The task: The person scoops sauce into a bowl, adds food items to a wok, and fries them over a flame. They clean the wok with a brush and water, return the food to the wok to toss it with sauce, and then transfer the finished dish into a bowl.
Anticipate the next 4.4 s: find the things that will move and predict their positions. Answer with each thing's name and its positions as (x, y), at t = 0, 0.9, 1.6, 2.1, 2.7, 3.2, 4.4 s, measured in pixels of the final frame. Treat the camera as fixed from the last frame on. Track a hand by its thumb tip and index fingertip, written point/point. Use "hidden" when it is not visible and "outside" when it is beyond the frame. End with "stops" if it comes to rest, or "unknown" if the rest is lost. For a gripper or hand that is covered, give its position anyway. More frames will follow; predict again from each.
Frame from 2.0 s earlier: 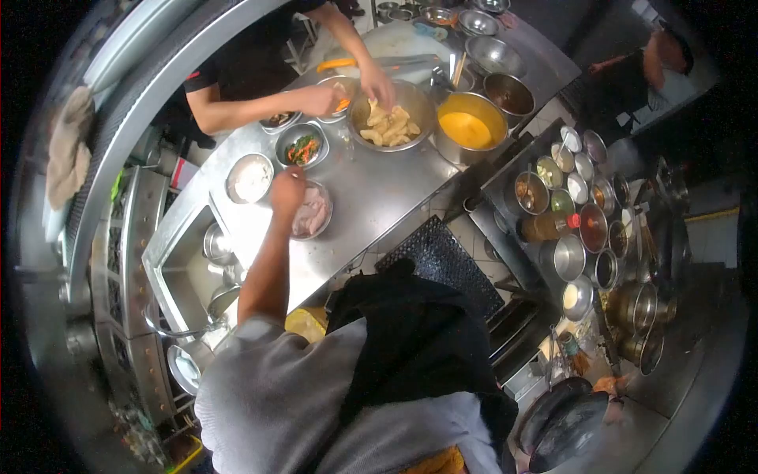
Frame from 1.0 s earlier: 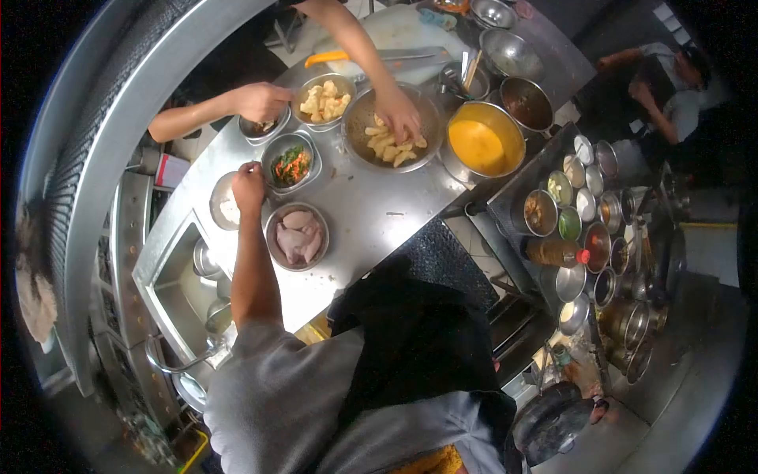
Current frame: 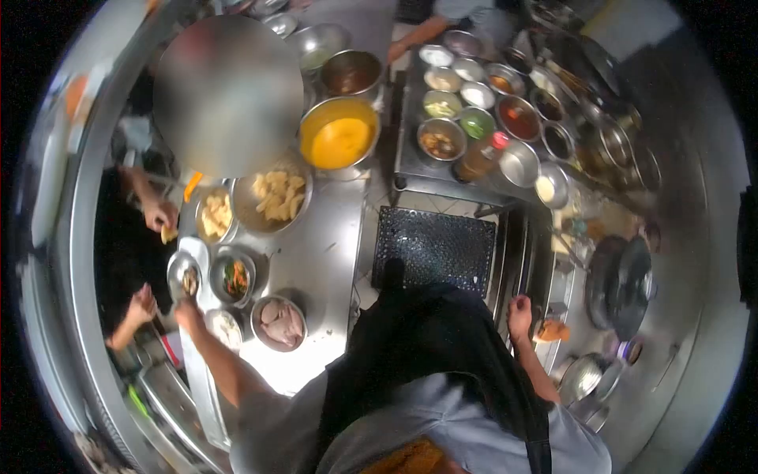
small steel bowl: (184, 276) outside outside (542, 467) (644, 370) (645, 320) (314, 170)
long steel ladle with wooden handle: hidden (564, 450) (572, 447) (602, 426) (630, 284) (643, 265) (299, 120)
left hand: (184, 293)/(190, 299) (548, 438)/(560, 434) (574, 437)/(571, 435) (602, 414)/(596, 414) (625, 287)/(632, 278) (615, 288)/(618, 265) (288, 201)/(276, 169)
right hand: (512, 297)/(514, 298) outside outside (515, 472)/(516, 473) (626, 386)/(624, 387) (633, 336)/(635, 331) (360, 182)/(364, 182)

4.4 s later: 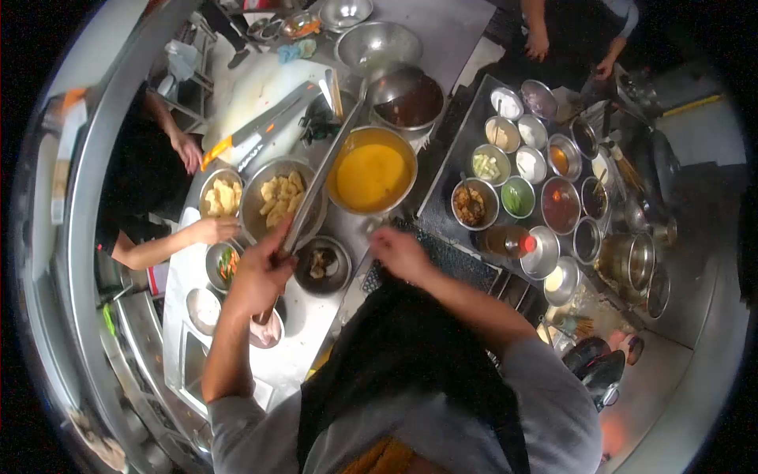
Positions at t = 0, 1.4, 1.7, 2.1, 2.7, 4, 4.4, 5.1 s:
long steel ladle with wooden handle: (327, 168) (351, 116) (357, 120) (367, 168) (361, 159) (358, 189) (358, 219) (389, 381)
steel pot for brown sauce: (409, 102) (434, 83) (436, 76) (408, 88) (435, 79) (425, 38) (422, 38) (383, 192)
left hand: (292, 262)/(288, 218) (259, 195)/(283, 149) (273, 201)/(303, 151) (333, 224)/(346, 204) (319, 238)/(341, 215) (362, 222)/(370, 219) (365, 252)/(372, 243) (400, 406)/(403, 376)
right hand: (374, 239)/(378, 237) (474, 82)/(483, 84) (472, 61)/(479, 58) (436, 65)/(442, 61) (471, 66)/(478, 66) (444, 14)/(435, 11) (451, 21)/(448, 22) (428, 116)/(421, 121)

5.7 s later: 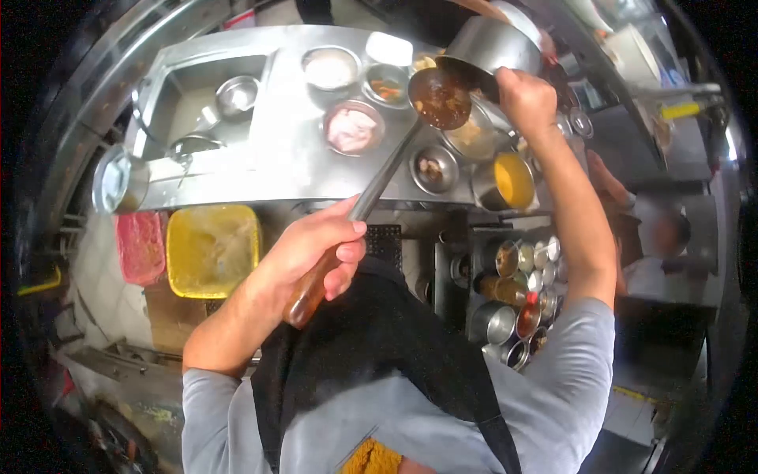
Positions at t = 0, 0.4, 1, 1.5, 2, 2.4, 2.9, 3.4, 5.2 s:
small steel bowl: (434, 169) (434, 169) (434, 169) (434, 169) (434, 169) (446, 245) outside outside hidden
long steel ladle with wooden handle: (385, 175) (224, 154) (178, 169) (172, 201) (225, 182) (442, 240) (477, 447) (447, 466) (464, 461)
steel pot for brown sauce: (489, 59) (223, 17) (128, 70) (195, 84) (244, 107) hidden hidden hidden hidden
left hand: (359, 229)/(374, 204) (211, 205)/(234, 179) (173, 211)/(188, 191) (166, 259)/(178, 239) (179, 267)/(188, 238) (366, 251)/(381, 230) (469, 435)/(470, 429) (439, 451)/(444, 454) (464, 449)/(463, 453)
right hand: (506, 82)/(506, 82) (335, 18)/(332, 16) (227, 42)/(227, 43) (237, 71)/(239, 72) (425, 184)/(425, 195) (449, 269)/(449, 269) outside outside (201, 225)/(214, 239)

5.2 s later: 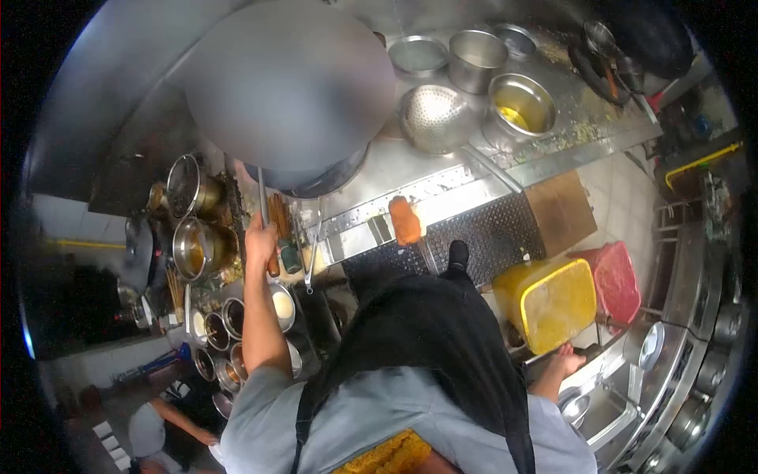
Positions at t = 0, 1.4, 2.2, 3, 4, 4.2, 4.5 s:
long steel ladle with wooden handle: (262, 196) (468, 50) (282, 146) (392, 57) (273, 185) (294, 176) (306, 202)
left hand: (272, 220)/(267, 205) (454, 62)/(455, 66) (289, 171)/(288, 161) (385, 77)/(380, 79) (270, 214)/(273, 199) (278, 229)/(279, 213) (306, 238)/(307, 225)
right hand: (583, 356)/(571, 345) (559, 253)/(558, 260) (501, 281)/(503, 286) (531, 284)/(531, 290) (516, 390)/(519, 391) (486, 462)/(484, 457) (461, 471)/(461, 468)

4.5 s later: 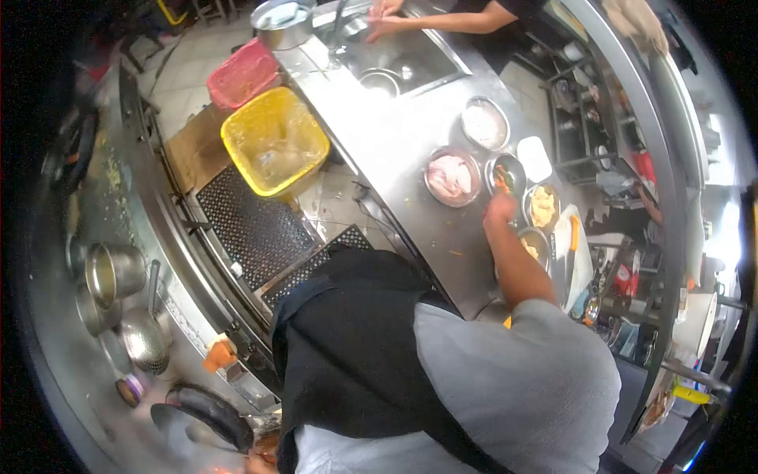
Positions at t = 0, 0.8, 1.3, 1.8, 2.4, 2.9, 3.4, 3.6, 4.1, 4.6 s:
long steel ladle with wooden handle: (227, 447) hidden hidden (228, 459) outside (230, 462) (211, 458) (212, 454) (228, 454) outside
large steel colander: (533, 249) (516, 268) (546, 251) (182, 228) (160, 461) (198, 282) (524, 272) (545, 277) hidden hidden
batch of golden food pieces: (531, 250) (512, 263) (546, 249) (191, 208) (207, 434) stops
left hand: (253, 442)/(246, 440) (212, 373)/(212, 372) (231, 432)/(234, 430) (247, 455)/(242, 457) outside (250, 464)/(238, 465) (232, 457)/(226, 456) (234, 453)/(226, 453) (248, 457)/(236, 455) outside
right hand: (491, 195)/(488, 197) (546, 251)/(549, 249) (576, 224)/(572, 213) (150, 216)/(150, 207) (157, 462)/(155, 461) (152, 281)/(144, 281) (489, 231)/(490, 231) (512, 241)/(511, 241) (332, 228)/(316, 227) (219, 368)/(205, 359)

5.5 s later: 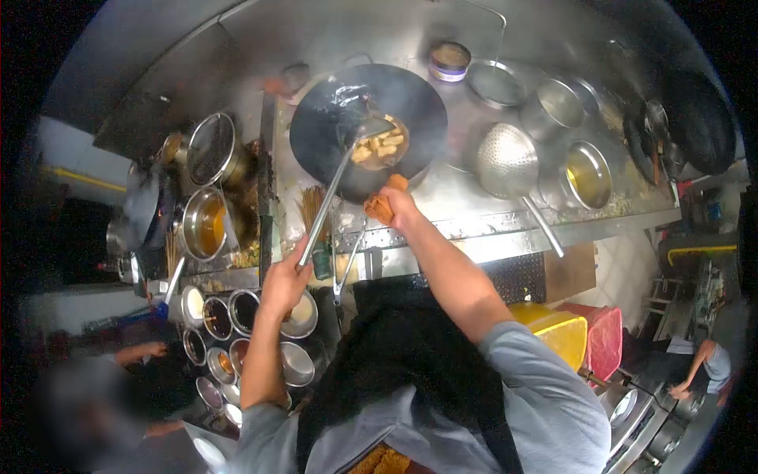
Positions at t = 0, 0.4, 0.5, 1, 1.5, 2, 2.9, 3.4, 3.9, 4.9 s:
long steel ladle with wooden handle: (329, 196) (340, 203) (341, 194) (317, 197) (345, 216) (328, 224) (344, 213) (347, 215) (313, 215) (340, 228)
black wok: (368, 132) (375, 151) (382, 168) (372, 140) (374, 146) (374, 142) (376, 152) (378, 153) (385, 155) (385, 165)
orange cloth: (384, 200) (394, 227) (413, 263) (397, 198) (398, 211) (402, 197) (408, 234) (411, 234) (421, 227) (425, 252)
batch of golden food pieces: (379, 143) (365, 127) (364, 104) (374, 133) (376, 139) (372, 137) (365, 124) (370, 127) (384, 145) (376, 125)
left hand: (306, 265)/(300, 234) (323, 268)/(318, 237) (325, 268)/(320, 237) (315, 263)/(301, 238) (325, 273)/(322, 243) (309, 277)/(303, 248) (328, 274)/(322, 244) (338, 275)/(328, 249) (294, 304)/(285, 269) (326, 303)/(315, 272)
right hand: (382, 184)/(377, 187) (396, 223)/(392, 218) (406, 244)/(400, 236) (392, 187)/(388, 187) (396, 203)/(391, 201) (398, 187)/(392, 185) (406, 226)/(397, 223) (409, 224)/(401, 222) (416, 208)/(410, 204) (420, 235)/(410, 232)

